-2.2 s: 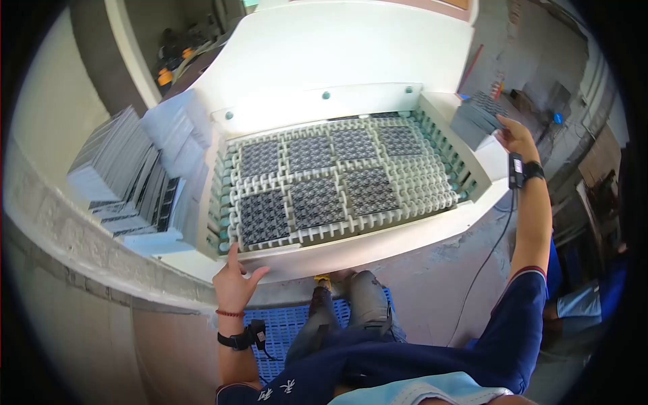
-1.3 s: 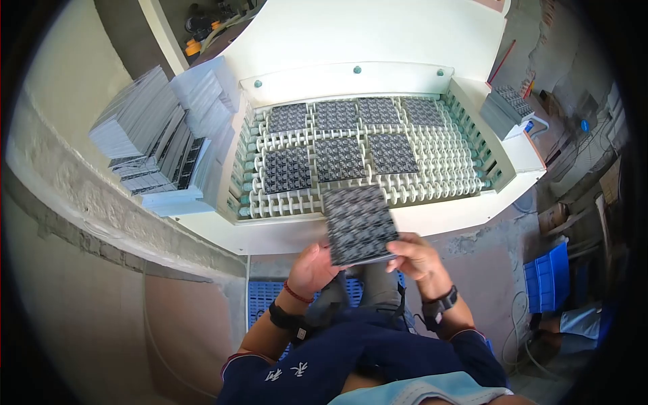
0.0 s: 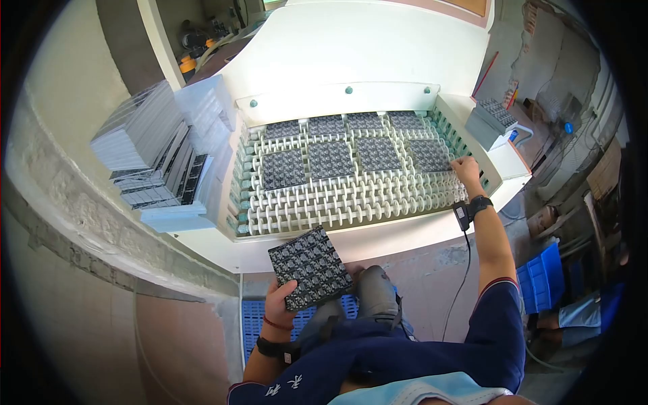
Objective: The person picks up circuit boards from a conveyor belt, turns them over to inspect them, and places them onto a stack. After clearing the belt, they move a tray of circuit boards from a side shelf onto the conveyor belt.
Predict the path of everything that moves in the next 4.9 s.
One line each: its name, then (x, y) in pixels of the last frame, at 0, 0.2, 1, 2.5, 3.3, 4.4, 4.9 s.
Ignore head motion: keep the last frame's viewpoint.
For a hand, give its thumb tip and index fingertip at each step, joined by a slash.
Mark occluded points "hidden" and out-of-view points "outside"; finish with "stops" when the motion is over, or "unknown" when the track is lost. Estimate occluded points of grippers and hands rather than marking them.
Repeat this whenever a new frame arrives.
stack of black circuit boards: (310, 267) (308, 271) (274, 286) (283, 273) (298, 275) stops
black circuit board: (429, 155) (404, 148) stops
black circuit board: hidden hidden (323, 226) (275, 162) stops
black circuit board: hidden hidden hidden (402, 181) (396, 147) stops
left hand: (294, 284)/(298, 266) (295, 284)/(297, 267) (256, 306)/(266, 284) (269, 285)/(273, 270) (285, 290)/(289, 274) stops
right hand: (452, 161)/(456, 164) (427, 182)/(428, 184) (357, 238)/(357, 244) (429, 178)/(436, 185) (334, 277)/(335, 281) (336, 283)/(337, 286) (337, 284)/(340, 289)

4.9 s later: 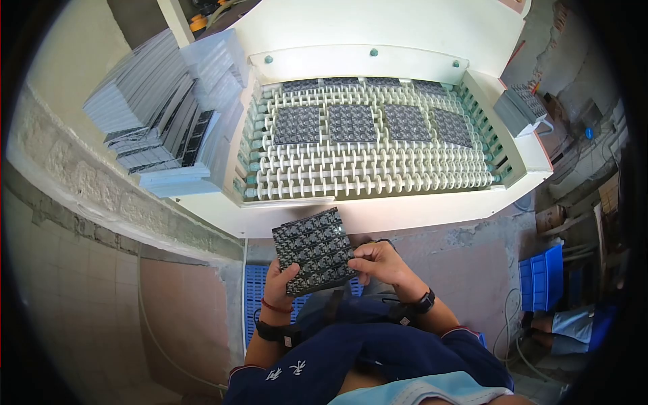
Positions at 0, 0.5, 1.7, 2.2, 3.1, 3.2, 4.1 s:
stack of black circuit boards: (314, 251) (289, 255) (317, 234) (312, 245) (319, 247) (320, 248) (291, 263)
black circuit board: hidden (340, 190) (291, 99) stops
black circuit board: hidden hidden (387, 174) (405, 139) stops
black circuit board: hidden hidden hidden (461, 154) (427, 101) stops
left hand: (297, 266)/(302, 248) (270, 269)/(276, 251) (305, 243)/(307, 228) (290, 256)/(295, 240) (301, 257)/(306, 244) (303, 256)/(307, 244) (267, 282)/(280, 259)
right hand: (351, 262)/(353, 267) (378, 205)/(378, 213) (419, 182)/(416, 184) (481, 161)/(484, 164) (359, 258)/(358, 259) (359, 259)/(358, 260) (376, 218)/(375, 223)

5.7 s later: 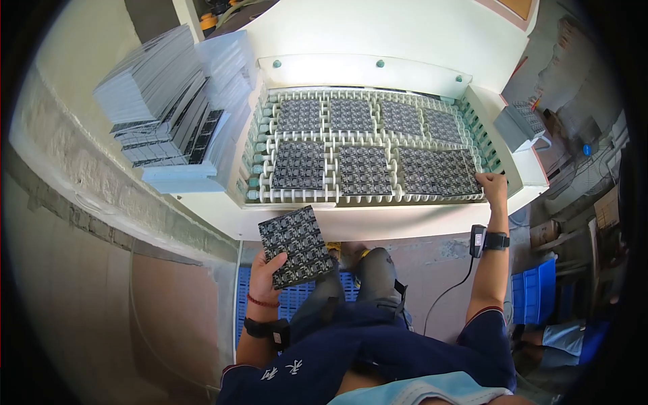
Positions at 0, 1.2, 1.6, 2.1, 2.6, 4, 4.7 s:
stack of black circuit boards: (296, 248) (319, 241) (317, 240) (319, 238) (326, 206) hidden hidden
black circuit board: (457, 172) (435, 112) stops
black circuit board: hidden hidden hidden hidden hidden (444, 192) (379, 200)
left hand: (284, 254)/(286, 241) (291, 253)/(311, 246) (297, 257)/(307, 247) (295, 250)/(307, 243) (291, 209)/(301, 212) (359, 236)/(363, 218) (313, 245)/(317, 235)
right hand: (477, 175)/(480, 177) (345, 260)/(346, 263) (350, 258)/(351, 254) (352, 253)/(353, 252) (365, 221)/(365, 224) (450, 213)/(446, 214) (529, 133)/(544, 138)

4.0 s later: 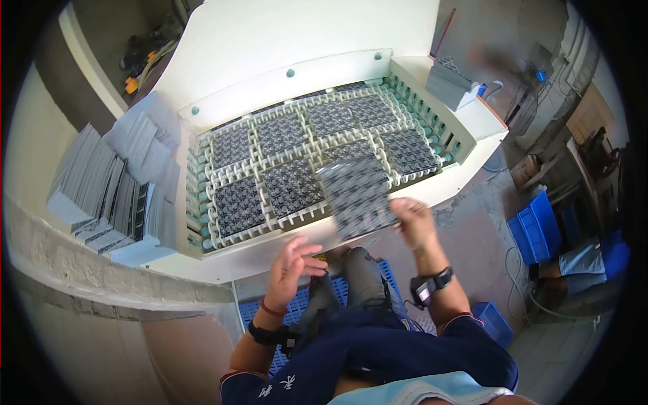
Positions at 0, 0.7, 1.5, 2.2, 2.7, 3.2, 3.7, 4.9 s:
stack of black circuit boards: hidden (460, 68) (468, 75) (472, 95) (293, 240) (252, 270) (240, 277) (261, 282)
black circuit board: (357, 196) (264, 243) (217, 246) (192, 186) stops
black circuit board: hidden hidden hidden hidden hidden hidden (261, 208) (251, 171)
left hand: (301, 259)/(302, 239) (265, 278)/(267, 267) (230, 266)/(236, 259) (223, 268)/(243, 266) (242, 268)/(275, 251) (225, 277)/(239, 260) (229, 292)/(229, 273) (243, 301)/(249, 277)
right hand: (395, 203)/(391, 204) (465, 84)/(484, 83) (486, 85)/(483, 90) (496, 117)/(489, 115) (328, 233)/(325, 238) (280, 275)/(281, 258) (306, 207)/(311, 211) (398, 134)/(405, 139)

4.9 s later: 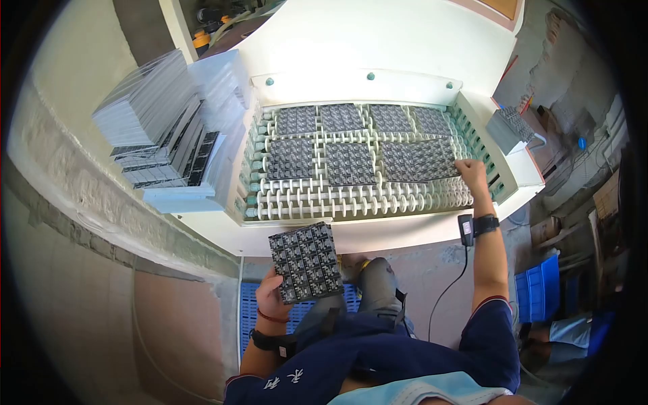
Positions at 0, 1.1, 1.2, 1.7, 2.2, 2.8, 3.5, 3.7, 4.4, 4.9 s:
stack of black circuit boards: (306, 262) (289, 271) (285, 274) (289, 270) (320, 250) (314, 258) (307, 267) (304, 269) (292, 268) (277, 270)
black circuit board: (435, 159) (425, 146) (425, 146) (425, 146) (425, 146) (425, 146) (425, 146) (425, 146) (425, 146) hidden
black circuit board: hidden (351, 207) (343, 206) (285, 141) stops
black circuit board: hidden hidden hidden (301, 200) (326, 151) stops
black circuit board: hidden hidden hidden hidden hidden (428, 172) (411, 150) stops
black circuit board: hidden hidden hidden hidden hidden hidden (403, 211) (325, 247) (357, 216) (277, 207)
left hand: (282, 277)/(294, 255) (262, 285)/(277, 263) (258, 288)/(272, 266) (268, 283)/(275, 266) (303, 263)/(305, 245) (298, 267)/(300, 249) (283, 283)/(294, 259) (290, 282)/(296, 262) (275, 287)/(277, 266) (264, 289)/(261, 267)
right hand: (456, 162)/(459, 168) (388, 221)/(389, 228) (383, 219)/(383, 224) (350, 201)/(348, 204) (357, 248)/(358, 250) (453, 177)/(452, 182) (441, 227)/(439, 228) (376, 256)/(375, 254) (400, 231)/(398, 238) (317, 209)/(318, 217)

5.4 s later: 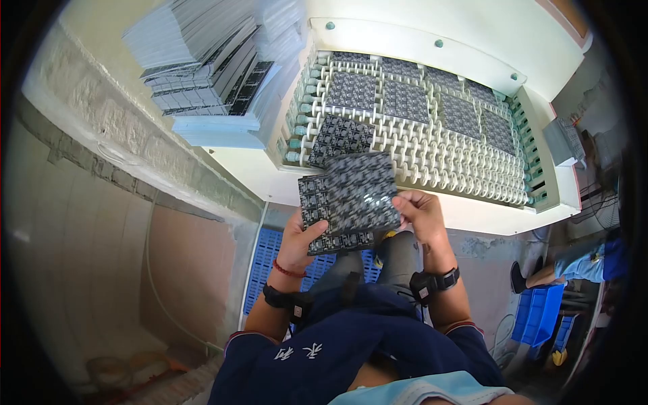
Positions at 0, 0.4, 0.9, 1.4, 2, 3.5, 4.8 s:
stack of black circuit boards: (332, 215) (331, 216) (329, 219) (346, 225) (350, 222) (322, 236) (361, 218)
black circuit board: (362, 192) (418, 143) stops
black circuit board: hidden (437, 158) (473, 152) stops
black circuit board: hidden hidden hidden hidden hidden (349, 153) (355, 129)
left hand: (326, 224)/(326, 202) (320, 226)/(321, 206) (316, 230)/(318, 210) (317, 239)/(332, 215) (334, 232)/(337, 213) (290, 247)/(304, 225) (332, 224)/(345, 206)
right hand: (396, 199)/(394, 202) (459, 167)/(458, 173) (527, 179)/(524, 183) (443, 217)/(439, 218) (384, 238)/(383, 235) (380, 159)/(378, 166) (510, 190)/(506, 192)

